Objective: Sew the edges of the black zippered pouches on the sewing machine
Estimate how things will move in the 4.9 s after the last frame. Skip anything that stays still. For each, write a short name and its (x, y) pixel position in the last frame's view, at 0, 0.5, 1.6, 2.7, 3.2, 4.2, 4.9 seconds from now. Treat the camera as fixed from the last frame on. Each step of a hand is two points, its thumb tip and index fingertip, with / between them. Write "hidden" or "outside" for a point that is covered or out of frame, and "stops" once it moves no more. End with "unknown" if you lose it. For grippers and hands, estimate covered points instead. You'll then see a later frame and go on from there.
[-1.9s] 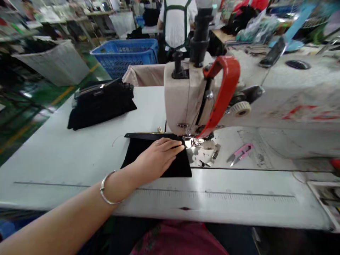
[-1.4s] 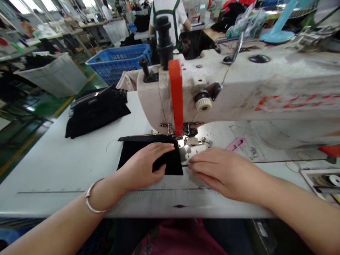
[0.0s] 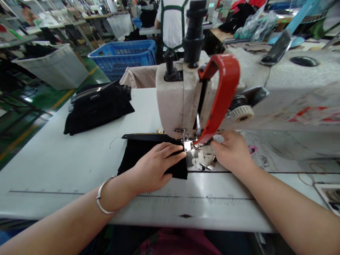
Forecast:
black zippered pouch: (154, 156) (154, 156) (156, 150) (155, 150) (155, 149) (155, 151) (154, 147)
left hand: (167, 171)/(186, 155) (168, 171)/(186, 157) (171, 163)/(184, 153) (178, 170)/(185, 168) (175, 170)/(182, 168) (177, 171)/(185, 169) (179, 171)/(185, 168)
right hand: (205, 136)/(204, 140) (201, 149)/(202, 144) (195, 157)/(191, 160) (193, 177)/(187, 175) (194, 177)/(186, 174) (196, 176)/(191, 177) (195, 175)/(185, 170)

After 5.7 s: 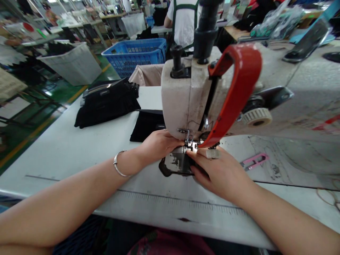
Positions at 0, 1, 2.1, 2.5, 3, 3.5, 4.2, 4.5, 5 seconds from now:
black zippered pouch: (157, 128) (153, 178) (169, 175) (166, 175) (166, 175) (166, 175) (167, 176) (167, 176) (165, 173)
left hand: (180, 143)/(184, 144) (162, 153)/(178, 149) (169, 198)/(184, 186) (168, 218)/(182, 211) (151, 197)/(172, 184) (173, 224)/(186, 215) (176, 221)/(186, 219) (177, 222)/(187, 221) (173, 227)/(183, 225)
right hand: (195, 166)/(189, 156) (191, 170)/(182, 155) (198, 203)/(189, 193) (194, 231)/(190, 229) (194, 232)/(186, 227) (195, 235)/(188, 228) (203, 238)/(194, 235) (201, 238)/(194, 235) (197, 242)/(184, 228)

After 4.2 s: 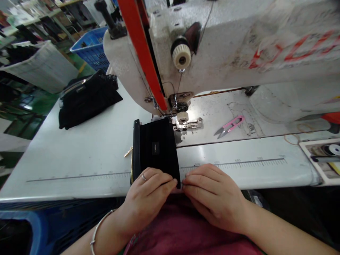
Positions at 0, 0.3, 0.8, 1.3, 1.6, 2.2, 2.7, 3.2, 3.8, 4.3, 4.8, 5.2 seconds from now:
black zippered pouch: (156, 154) (156, 153) (154, 152) (154, 139) (152, 129) (146, 115) (143, 109) (141, 112) (148, 154) (146, 146) (146, 141) (145, 132)
left hand: (170, 187)/(178, 183) (170, 187)/(178, 184) (168, 192)/(176, 188) (166, 174)/(175, 171) (166, 159)/(175, 157) (167, 134)/(172, 134) (165, 126)/(170, 126) (164, 125)/(168, 125) (164, 142)/(172, 134) (177, 162)/(178, 142) (172, 152)/(176, 140) (170, 141)/(175, 132)
right hand: (191, 193)/(184, 192) (191, 193)/(185, 193) (186, 196)/(175, 189) (184, 178)/(173, 174) (182, 165)/(171, 160) (181, 147)/(174, 138) (179, 143)/(174, 137) (178, 143)/(172, 138) (186, 142)/(175, 141) (187, 140)/(176, 138) (186, 140)/(174, 134) (187, 138)/(176, 134)

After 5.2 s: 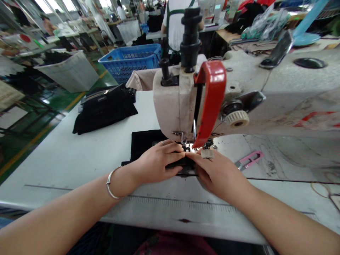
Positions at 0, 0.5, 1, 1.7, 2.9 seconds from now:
black zippered pouch: (157, 151) (156, 140) (156, 147) (155, 148) (154, 139)
left hand: (182, 166)/(187, 156) (174, 160)/(181, 154) (182, 162)/(185, 163) (182, 163)/(186, 163) (181, 151)/(183, 152)
right hand: (200, 165)/(188, 158) (201, 156)/(207, 163) (191, 167)/(190, 166) (193, 165)/(189, 167) (194, 154)/(188, 154)

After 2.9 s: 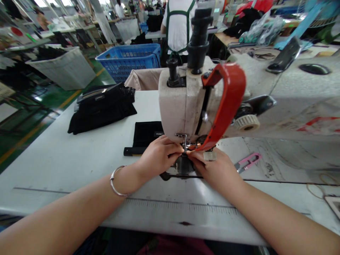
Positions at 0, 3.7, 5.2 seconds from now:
black zippered pouch: (103, 108) (88, 102) outside
left hand: (181, 152)/(183, 153) (54, 123)/(69, 123) (131, 254)/(134, 230)
right hand: (194, 156)/(188, 155) (177, 177)/(171, 177) outside

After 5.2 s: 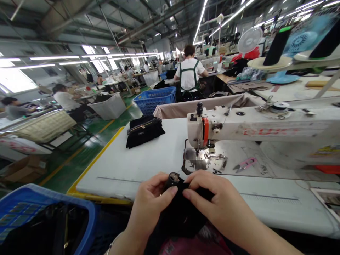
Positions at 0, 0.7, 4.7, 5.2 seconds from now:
black zippered pouch: (182, 207) (187, 208) (179, 164) (179, 164)
left hand: (178, 188)/(177, 183) (179, 189)/(178, 184) (189, 162)/(199, 160) (189, 163)/(199, 160)
right hand: (188, 192)/(193, 199) (190, 190)/(193, 189) unknown

